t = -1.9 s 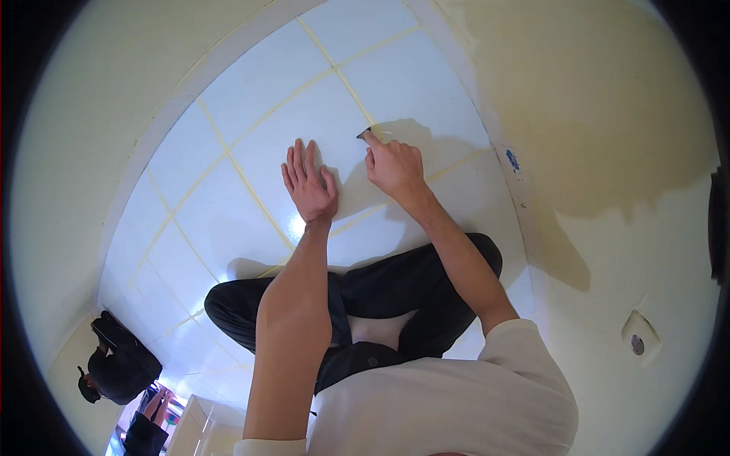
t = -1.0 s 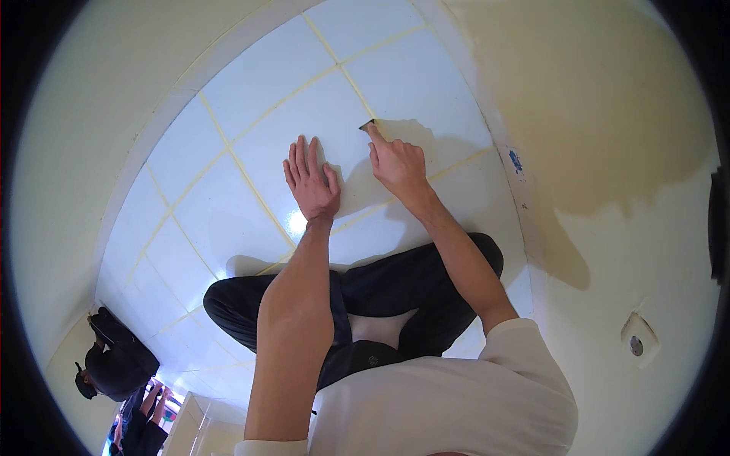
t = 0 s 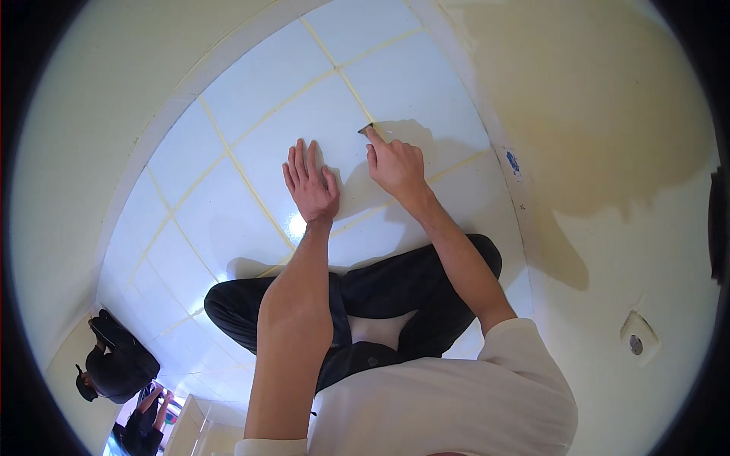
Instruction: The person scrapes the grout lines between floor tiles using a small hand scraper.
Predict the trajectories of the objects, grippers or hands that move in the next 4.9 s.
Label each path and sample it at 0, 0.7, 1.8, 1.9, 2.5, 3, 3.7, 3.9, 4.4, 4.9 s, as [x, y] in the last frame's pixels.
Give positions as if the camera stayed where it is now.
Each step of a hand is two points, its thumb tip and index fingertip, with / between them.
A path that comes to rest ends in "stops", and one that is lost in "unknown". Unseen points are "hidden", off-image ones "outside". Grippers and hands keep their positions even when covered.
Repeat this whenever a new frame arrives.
small hand scraper: [368, 131] [370, 135] [368, 136] [366, 131] [369, 131] [371, 131] [384, 124] stops
right hand: [371, 148]/[371, 133] [373, 151]/[373, 133] [372, 149]/[368, 133] [371, 147]/[368, 132] [374, 148]/[372, 133] [378, 147]/[374, 132] [390, 142]/[385, 124] stops

